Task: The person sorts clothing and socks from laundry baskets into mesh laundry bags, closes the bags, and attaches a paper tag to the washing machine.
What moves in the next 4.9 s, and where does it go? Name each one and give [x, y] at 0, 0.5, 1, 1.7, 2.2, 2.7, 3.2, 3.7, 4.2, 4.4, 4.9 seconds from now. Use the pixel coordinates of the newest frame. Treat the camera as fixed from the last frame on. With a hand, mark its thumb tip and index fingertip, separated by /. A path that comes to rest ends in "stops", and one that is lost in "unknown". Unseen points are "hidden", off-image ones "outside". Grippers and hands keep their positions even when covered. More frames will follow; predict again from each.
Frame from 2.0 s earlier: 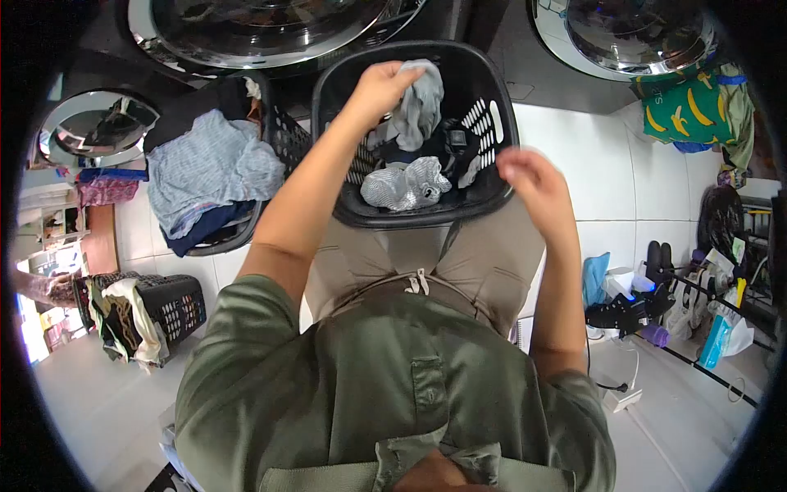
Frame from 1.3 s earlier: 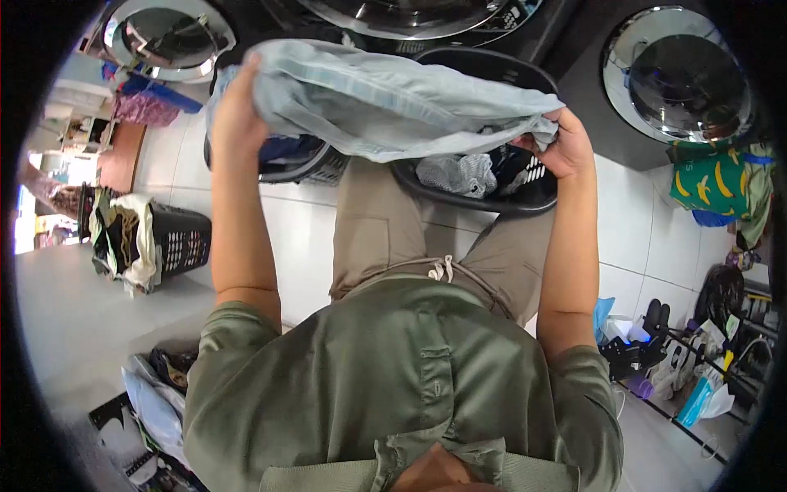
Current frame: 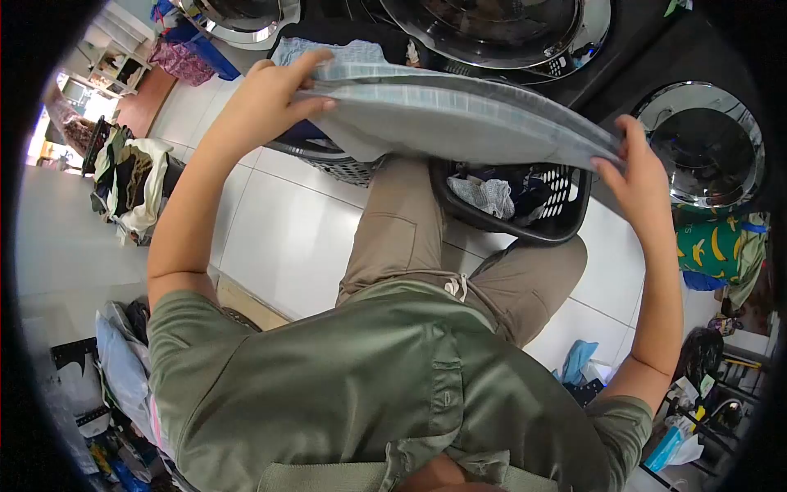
light grey shorts: [455, 117] [351, 114] [329, 75] stops
white fine-mesh laundry bag: hidden hidden hidden [496, 169] [513, 162] [539, 138] [556, 121] [538, 76] [453, 111] [421, 230] [413, 204]
left hand: [333, 112]/[326, 80] [224, 35]/[229, 21] [377, 51]/[372, 27] [481, 212]/[490, 175] [497, 160]/[504, 148] [494, 157]/[499, 97] [613, 45]/[618, 34] outside [175, 65]/[235, 44] [302, 260]/[327, 231] [429, 175]/[429, 163]
right hand: [600, 168]/[611, 137] [462, 46]/[462, 36] [514, 101]/[519, 101] [442, 213]/[437, 196] [539, 165]/[540, 151] [563, 120]/[561, 109] [574, 98]/[572, 76] [647, 33]/[621, 20] [616, 160]/[607, 139] [512, 308]/[489, 285] [471, 173]/[473, 152]

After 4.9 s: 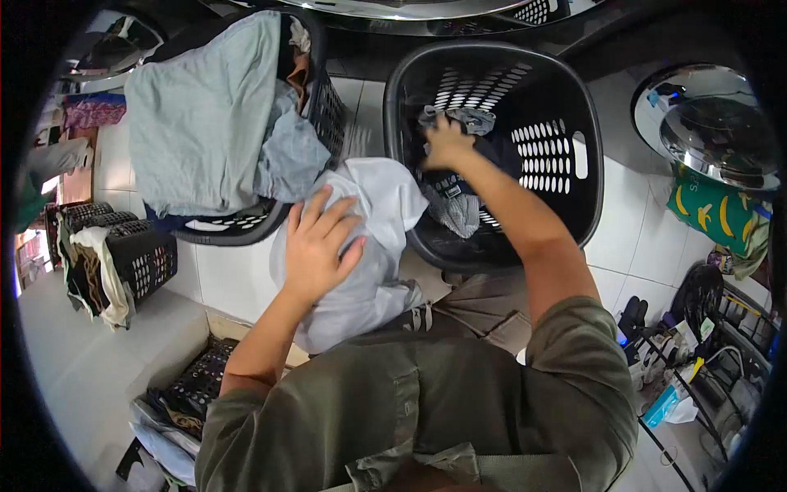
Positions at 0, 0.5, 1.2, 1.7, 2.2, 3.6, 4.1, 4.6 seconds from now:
white coarse-mesh drawstring bag: [455, 212] [479, 163] [391, 90] [361, 58] [402, 91] [400, 114] [562, 166] [544, 326]
black plastic laundry basket: [494, 154] [494, 154] [494, 154] [494, 154] [494, 154] [494, 154] [586, 179] [606, 189]
white sock: hidden hidden [541, 86] [494, 130] stops
bunch of navy underwear: [492, 154] [486, 102] [550, 171] [479, 132] stops
left hand: [360, 239]/[355, 222] [351, 234]/[351, 222] [325, 10]/outside [348, 41]/[333, 37] [406, 88]/[391, 72] [419, 82]/[395, 66] [483, 1]/[516, 21] [529, 59]/[548, 86]
right hand: [427, 168]/[426, 134] [527, 132]/[516, 105] [583, 133]/[578, 103] [450, 184]/[428, 164] [444, 155]/[436, 146] [626, 187]/[644, 174] [630, 246]/[637, 244] [582, 278]/[582, 230]

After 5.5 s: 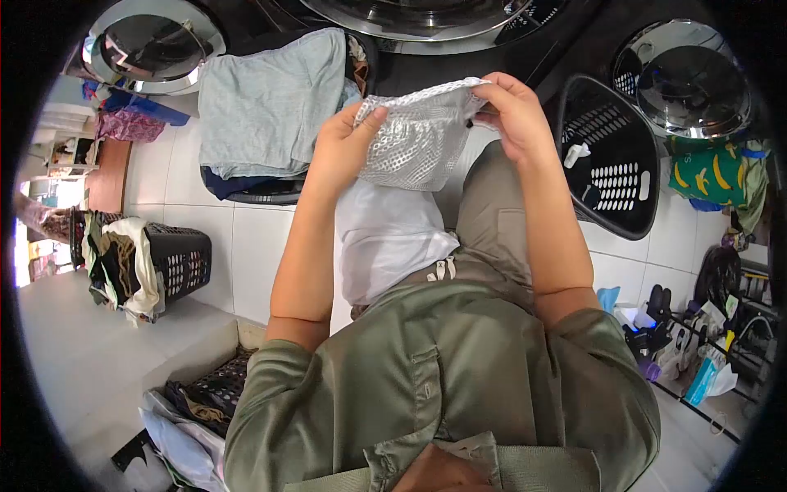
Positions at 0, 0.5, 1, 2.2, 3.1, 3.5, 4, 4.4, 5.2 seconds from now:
white fine-mesh laundry bag: [387, 240] [387, 240] [387, 240] [387, 240] [387, 240] [387, 240] [387, 240] [374, 198] [371, 193]
white coarse-mesh drawstring bag: [418, 135] [452, 147] [433, 137] [467, 136] [502, 90] [458, 100] [477, 135] [470, 132] [470, 132]
white sock: [575, 155] [575, 155] [575, 155] [599, 157] [534, 113] hidden hidden hidden hidden
bunch of navy underwear: [586, 162] [586, 162] [586, 162] [586, 162] [586, 162] [586, 162] [586, 162] [630, 155] [637, 183]
left hand: [388, 114]/[392, 113] [408, 102]/[404, 88] [392, 119]/[394, 99] [499, 89]/[509, 80] [561, 85]/[572, 65] [512, 71]/[513, 44] [496, 102]/[499, 86] [467, 188]/[471, 165] [401, 131]/[404, 127]
right hand: [475, 87]/[472, 91] [543, 130]/[540, 107] [555, 155]/[560, 156] [599, 150]/[600, 148] [549, 90]/[544, 80] [548, 106]/[538, 102] [586, 125]/[582, 124] [646, 158]/[653, 146] [673, 203]/[673, 190]

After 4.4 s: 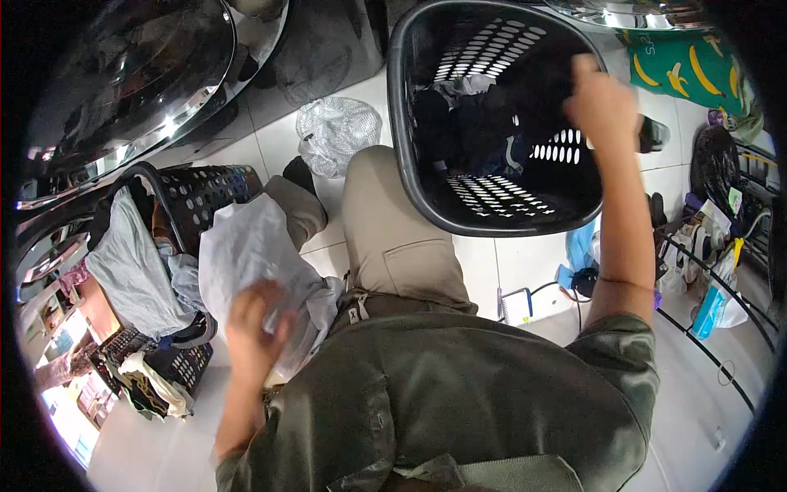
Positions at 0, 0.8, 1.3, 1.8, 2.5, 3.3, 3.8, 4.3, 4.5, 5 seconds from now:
white fine-mesh laundry bag: [264, 277] [247, 297] [229, 232] [319, 226] [317, 255] [282, 248] [349, 208] [321, 210] [330, 222] [330, 210]
bunch of navy underwear: [547, 105] [565, 155] [638, 344] [538, 387] [416, 298] [382, 306] [587, 351] [446, 337] [438, 333] [431, 340]
left hand: [287, 319]/[277, 294] [181, 422]/[180, 410] [85, 393]/[90, 375] [363, 377]/[354, 346] [290, 398]/[291, 372] [230, 373]/[254, 353] [447, 340]/[446, 309] [387, 317]/[390, 294] [342, 330]/[331, 326] [262, 256]/[262, 237]
right hand: [579, 99]/[588, 75] [637, 173]/[636, 152] [670, 352]/[681, 310] [592, 405]/[588, 385] [418, 267]/[423, 250] [405, 311]/[388, 294] [575, 347]/[588, 319] [447, 332]/[442, 298] [422, 333]/[412, 301] [396, 326]/[381, 294]

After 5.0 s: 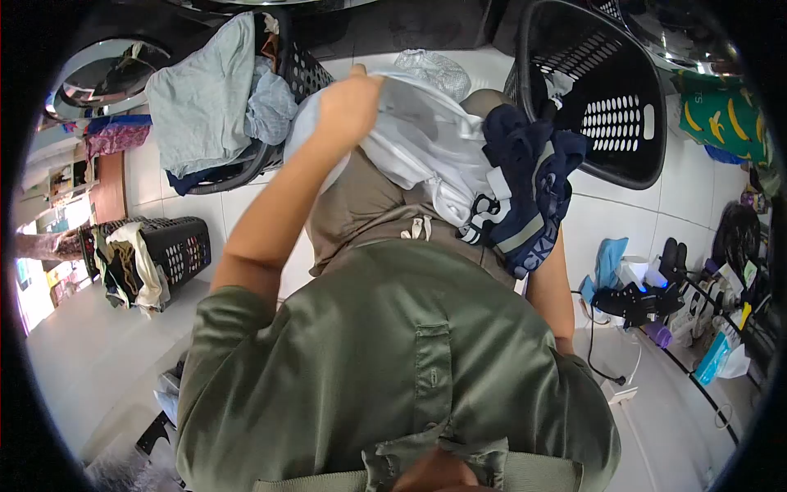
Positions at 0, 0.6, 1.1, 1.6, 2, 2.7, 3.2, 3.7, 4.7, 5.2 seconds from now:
white fine-mesh laundry bag: [406, 135] [459, 110] [387, 45] [397, 39] [410, 68] [306, 132] [299, 133] [282, 128] [275, 112] [379, 149]
bunch of navy underwear: [529, 187] [472, 100] [419, 40] [426, 37] [442, 70] hidden hidden hidden hidden hidden
bunch of black garments: hidden hidden [564, 106] [583, 79] [662, 111] [653, 264] [504, 156] [590, 153] [457, 149] [413, 177]
left hand: [368, 98]/[374, 85] [444, 255]/[491, 189] [334, 45]/[313, 18] [339, 51]/[328, 15] [327, 82]/[328, 15] [230, 153]/[238, 69] [209, 149]/[219, 72] [175, 162]/[183, 85] [167, 144]/[176, 61] [358, 201]/[388, 93]
right hand: [498, 164]/[493, 132] [404, 96]/[397, 71] [563, 43]/[570, 50] [606, 75]/[595, 69] [709, 118]/[697, 98] [711, 276]/[704, 164] [529, 159]/[520, 139] [648, 205]/[659, 127] [461, 215]/[463, 136] [418, 97]/[402, 93]

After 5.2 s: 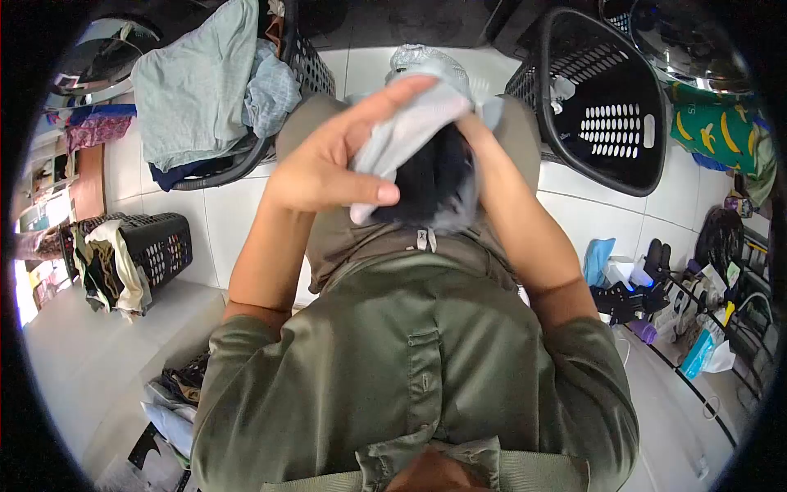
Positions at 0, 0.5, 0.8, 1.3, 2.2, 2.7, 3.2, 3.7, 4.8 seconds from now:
white fine-mesh laundry bag: [418, 148] [342, 41] outside [331, 33] [368, 33] [400, 17] [408, 33] [418, 40] [421, 52]
bunch of black garments: [430, 178] [362, 43] outside [358, 36] [399, 36] [418, 19] hidden hidden hidden
black sock: [404, 188] [404, 188] [394, 205] [429, 69] [438, 68] stops
black underwear: hidden hidden hidden hidden [525, 128] [608, 62] [361, 65] [436, 44] hidden
dark navy garment: hidden hidden hidden hidden hidden hidden [585, 99] [552, 133] [395, 80]
left hand: [394, 204]/[426, 87] outside [261, 7]/outside [245, 23]/[269, 0] [280, 4]/outside outside [350, 9]/outside [360, 5]/outside [364, 31]/outside
right hand: [445, 95]/[423, 89] [424, 125]/[423, 123] [395, 176]/[401, 184] [423, 66]/[432, 54] [527, 112]/[537, 109] [633, 81]/[623, 61] [360, 81]/[362, 70] [561, 148]/[564, 150] [353, 105]/[352, 100]

